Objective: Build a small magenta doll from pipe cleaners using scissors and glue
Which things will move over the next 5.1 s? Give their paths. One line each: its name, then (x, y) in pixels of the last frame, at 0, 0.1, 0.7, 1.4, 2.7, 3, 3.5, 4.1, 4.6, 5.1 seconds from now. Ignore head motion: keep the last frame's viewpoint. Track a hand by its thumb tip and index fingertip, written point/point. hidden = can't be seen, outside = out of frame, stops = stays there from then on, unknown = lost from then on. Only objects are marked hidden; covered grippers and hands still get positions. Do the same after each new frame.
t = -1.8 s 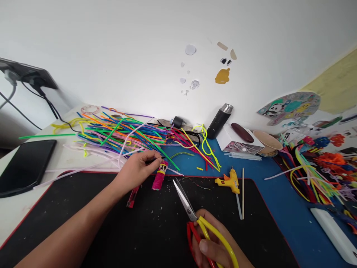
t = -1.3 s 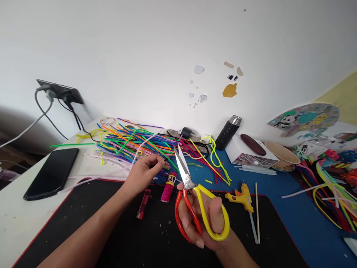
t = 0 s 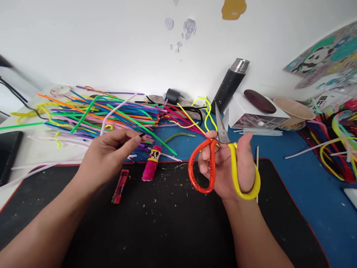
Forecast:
scissors with red and yellow handles: (224, 146) (228, 145) (225, 143) (175, 175) (167, 183) stops
black pipe cleaner piece: (142, 136) (141, 135) (142, 134) (144, 139) (154, 149) stops
left hand: (143, 138)/(140, 146) (142, 138)/(138, 144) (141, 137)/(138, 145) (142, 141)/(144, 149) (149, 153)/(153, 158) (149, 153)/(152, 159) (150, 152)/(153, 159) (152, 152)/(156, 157) (151, 152)/(153, 156) (151, 151)/(150, 160)
right hand: (254, 126)/(207, 137) (258, 124)/(211, 135) (245, 124)/(207, 132) (158, 181)/(157, 164) (154, 187)/(154, 174) (153, 188)/(153, 172) (155, 187)/(153, 174) (158, 186)/(157, 177) (155, 187)/(155, 174) (150, 192)/(152, 170)

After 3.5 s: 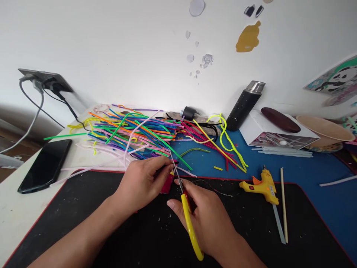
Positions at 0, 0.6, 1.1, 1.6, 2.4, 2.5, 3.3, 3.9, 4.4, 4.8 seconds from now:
left hand: (170, 166)/(172, 172) (172, 165)/(174, 170) (171, 165)/(172, 169) (171, 164)/(170, 173) (174, 165)/(171, 175) (174, 165)/(171, 175) (174, 165)/(170, 175) (174, 164)/(171, 175) (178, 164)/(170, 175) (179, 164)/(171, 175)
right hand: (172, 201)/(170, 187) (175, 200)/(174, 190) (173, 200)/(172, 187) (168, 205)/(169, 182) (169, 206)/(169, 180) (170, 204)/(169, 181) (165, 208)/(168, 181) (157, 220)/(170, 175) (154, 225)/(168, 177) (148, 253)/(164, 176)

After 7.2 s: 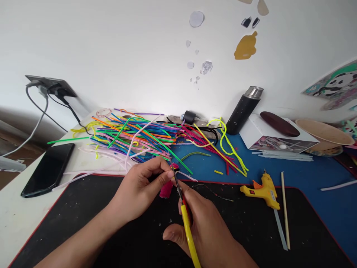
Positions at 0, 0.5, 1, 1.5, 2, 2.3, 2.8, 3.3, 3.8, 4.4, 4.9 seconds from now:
scissors with red and yellow handles: (184, 206) (184, 206) (184, 205) (184, 199) (185, 198) (185, 199) (189, 193) (194, 193) (195, 198) (195, 198) (190, 203)
black pipe cleaner piece: (175, 171) (175, 172) (176, 171) (176, 169) (176, 168) (177, 168) (175, 164) (172, 160) (171, 161) (174, 164) (175, 168)
left hand: (176, 171)/(171, 182) (176, 172)/(173, 183) (178, 171)/(173, 181) (182, 169)/(174, 177) (181, 167)/(174, 178) (182, 168)/(174, 179) (177, 162)/(173, 170) (176, 161)/(177, 166) (174, 160)/(168, 167) (177, 165)/(172, 173) (181, 169)/(174, 179)
right hand: (155, 235)/(170, 178) (160, 221)/(168, 180) (166, 211)/(168, 185) (170, 201)/(170, 193) (171, 198)/(172, 195) (170, 198)/(172, 197) (175, 189)/(172, 188) (186, 191)/(173, 183) (191, 199)/(172, 182) (179, 193)/(174, 185) (172, 200)/(172, 191)

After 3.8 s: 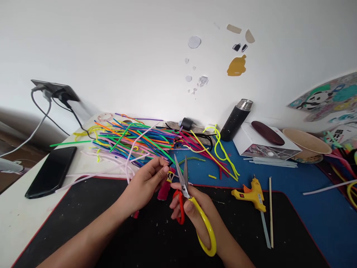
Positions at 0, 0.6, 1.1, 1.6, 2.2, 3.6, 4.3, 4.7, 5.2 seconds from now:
scissors with red and yellow handles: (189, 199) (189, 199) (185, 204) (184, 205) stops
black pipe cleaner piece: (170, 166) (171, 169) (173, 172) stops
left hand: (172, 165)/(167, 171) (174, 170)/(169, 177) (178, 173)/(172, 182) stops
right hand: (186, 200)/(170, 185) (176, 195)/(171, 188) (169, 201)/(169, 194) (168, 203)/(170, 199) stops

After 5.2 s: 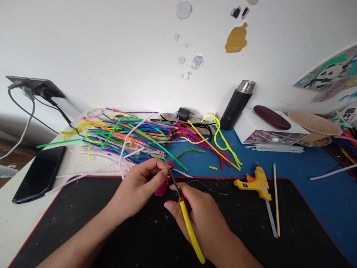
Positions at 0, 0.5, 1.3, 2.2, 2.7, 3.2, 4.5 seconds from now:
scissors with red and yellow handles: (182, 203) (181, 203) (181, 201) (182, 199) (181, 197) (181, 195) (188, 199)
left hand: (174, 170)/(167, 179) (175, 170)/(167, 180) (177, 170)/(167, 179) (172, 168)/(166, 176) (171, 165)/(164, 172) (171, 164)/(163, 172) (177, 137)/(178, 132)
right hand: (167, 202)/(169, 195) (165, 203)/(170, 195) (168, 200)/(169, 196) (168, 198)/(169, 194) (168, 195)/(169, 190) (168, 196)/(169, 191) (174, 197)/(172, 190)

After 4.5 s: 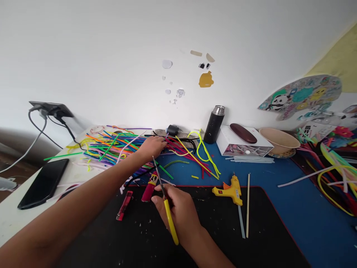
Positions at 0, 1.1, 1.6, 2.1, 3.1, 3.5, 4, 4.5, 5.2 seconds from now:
scissors with red and yellow handles: (166, 199) (160, 204) (159, 205) (159, 205) (163, 204) (161, 209) stops
right hand: (154, 197)/(154, 193) (149, 201)/(151, 199) (146, 204)/(151, 202) (146, 204)/(152, 201) (150, 202)/(151, 197) (146, 208)/(149, 201) (148, 209)/(150, 202) stops

